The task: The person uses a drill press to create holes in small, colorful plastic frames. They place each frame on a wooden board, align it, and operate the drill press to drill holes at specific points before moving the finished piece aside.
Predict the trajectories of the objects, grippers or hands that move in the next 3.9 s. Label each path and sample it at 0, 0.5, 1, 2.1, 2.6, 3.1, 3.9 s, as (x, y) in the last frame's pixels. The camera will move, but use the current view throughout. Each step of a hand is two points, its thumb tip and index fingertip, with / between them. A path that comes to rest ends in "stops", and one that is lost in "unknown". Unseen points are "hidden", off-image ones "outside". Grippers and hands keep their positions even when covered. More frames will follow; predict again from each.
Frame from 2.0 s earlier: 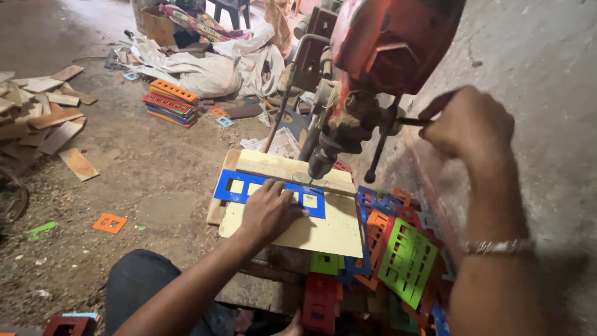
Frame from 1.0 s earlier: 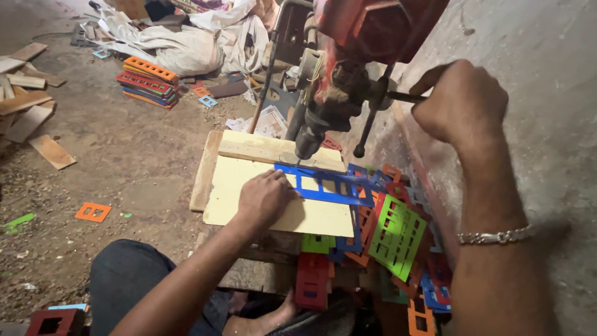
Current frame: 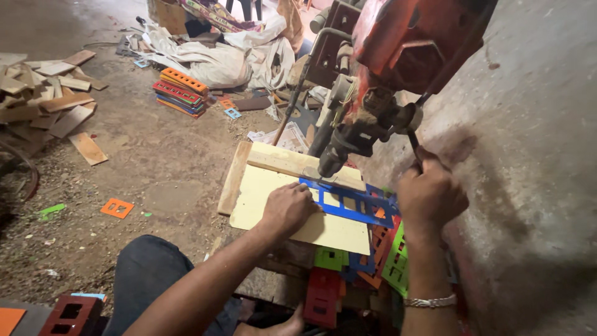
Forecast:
blue plastic frame: (346, 202) (353, 257) (414, 268) (370, 250) stops
dark red plastic frame: (71, 317) (71, 317) (71, 317) (71, 317) (53, 316) (242, 195) (282, 186)
drill press feed handle: (413, 141) hidden hidden (453, 124) (450, 125) (433, 119) (422, 135)
left hand: (319, 209)/(306, 204) (292, 261)/(300, 242) (352, 288)/(365, 276) outside outside/(38, 331) (215, 237)/(223, 192) (295, 206)/(286, 195)

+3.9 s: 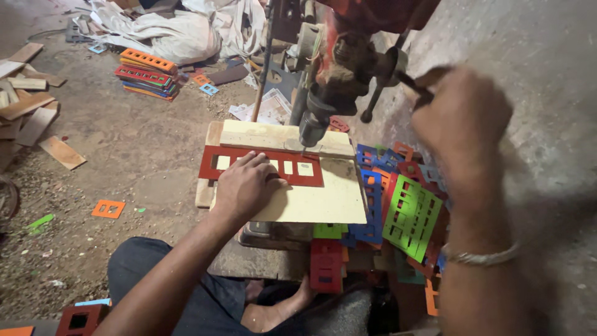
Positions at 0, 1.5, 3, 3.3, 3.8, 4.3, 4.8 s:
dark red plastic frame: (261, 167) (308, 170) (335, 171) (333, 192) (241, 307) (142, 191) (239, 183)
drill press feed handle: (410, 84) (417, 63) (403, 91) (417, 65) (414, 66) stops
left hand: (284, 183)/(273, 173) (290, 191)/(285, 174) (305, 184)/(298, 175) (296, 218)/(294, 195) (235, 280)/(233, 273) (182, 226)/(192, 199) (296, 226)/(301, 199)
right hand: (428, 98)/(429, 87) (440, 74)/(440, 53) (416, 105)/(416, 97) (438, 76)/(434, 56) (436, 74)/(425, 61) (436, 69)/(420, 59) (440, 72)/(419, 62)

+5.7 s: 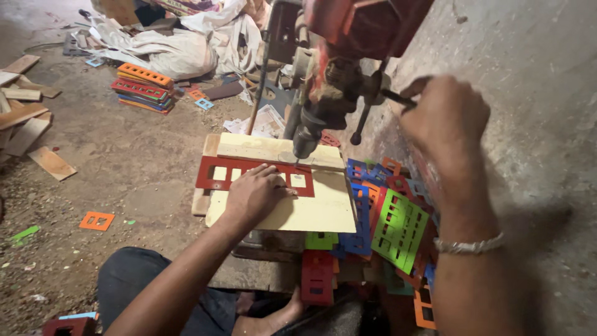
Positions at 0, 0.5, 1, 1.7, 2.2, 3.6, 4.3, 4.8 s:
dark red plastic frame: (256, 176) (257, 177) (258, 177) (286, 179) (318, 182) (328, 183) (368, 262) hidden
drill press feed handle: (396, 97) (386, 109) (385, 110) (400, 86) (399, 90) (398, 91) (399, 85) (399, 82)
left hand: (291, 193)/(279, 183) (295, 193)/(279, 181) (295, 193)/(279, 179) (300, 216)/(304, 193) (290, 192)/(280, 189) (300, 195)/(288, 189) (339, 281)/(354, 265) (215, 298)/(220, 284)
right hand: (414, 112)/(415, 102) (398, 133)/(398, 126) (395, 130)/(393, 122) (417, 94)/(424, 75) (424, 98)/(412, 83) (412, 106)/(418, 97) unknown

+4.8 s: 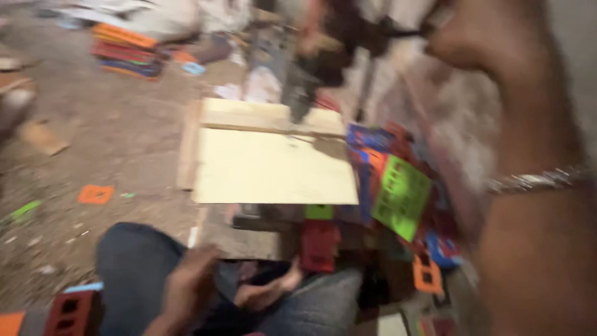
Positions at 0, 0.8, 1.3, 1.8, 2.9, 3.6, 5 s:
dark red plastic frame: (71, 315) (71, 315) (89, 231) (242, 166) (253, 149) (256, 148) (329, 150)
drill press feed handle: (407, 34) (438, 40) (414, 36) (407, 37) (399, 67) (418, 36) (401, 71)
left hand: (217, 268)/(221, 255) (82, 327)/(54, 322) (112, 248)/(84, 216) (247, 190)/(247, 170) (290, 161)/(280, 155) (297, 167)/(280, 162) (304, 162)/(287, 156)
right hand: (436, 53)/(449, 14) (449, 52)/(453, 32) (438, 52)/(436, 28) (440, 45)/(432, 23) (409, 96)/(411, 99) (436, 48)/(440, 23) (408, 86)/(411, 76)

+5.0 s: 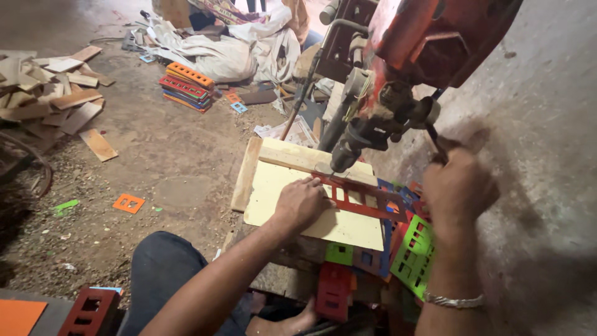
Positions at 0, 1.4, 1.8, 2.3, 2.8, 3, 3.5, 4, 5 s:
dark red plastic frame: (359, 197) hidden (266, 194) (263, 177) (288, 183) (289, 183) (289, 183) (292, 183) (356, 198)
drill press feed handle: (435, 138) (444, 111) (444, 113) (445, 113) (443, 126) (438, 134) (429, 135) (446, 111) (444, 126)
left hand: (332, 204)/(317, 197) (222, 231)/(220, 223) (323, 238)/(318, 219) (300, 199)/(289, 192) (322, 203)/(311, 193) (323, 204)/(311, 193) (324, 205)/(309, 194) (325, 212)/(306, 197) (330, 205)/(315, 197)
right hand: (440, 152)/(443, 143) (464, 124)/(458, 107) (464, 125)/(458, 110) (469, 124)/(461, 108) (459, 140)/(453, 124) (445, 151)/(446, 139) (435, 159)/(436, 146) (467, 125)/(466, 107) (457, 141)/(456, 130)

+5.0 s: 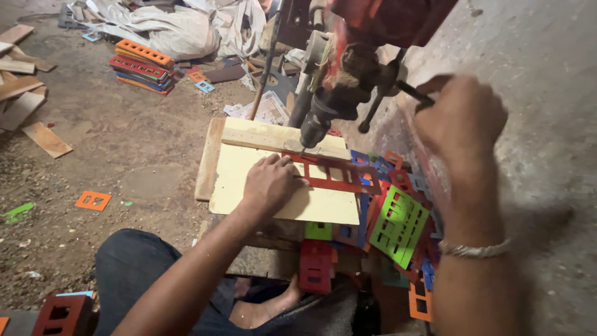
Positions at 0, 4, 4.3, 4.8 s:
dark red plastic frame: (331, 174) (346, 234) stops
dark red plastic frame: (62, 316) (246, 166) (256, 162) (259, 164)
drill press feed handle: (413, 92) hidden (434, 74) (420, 102)
left hand: (306, 183)/(290, 177) (279, 186)/(263, 173) (288, 181)/(274, 168) (290, 181)/(278, 176)
right hand: (427, 107)/(425, 96) (452, 101)/(442, 86) (445, 100)/(434, 85) (429, 121)/(440, 111)

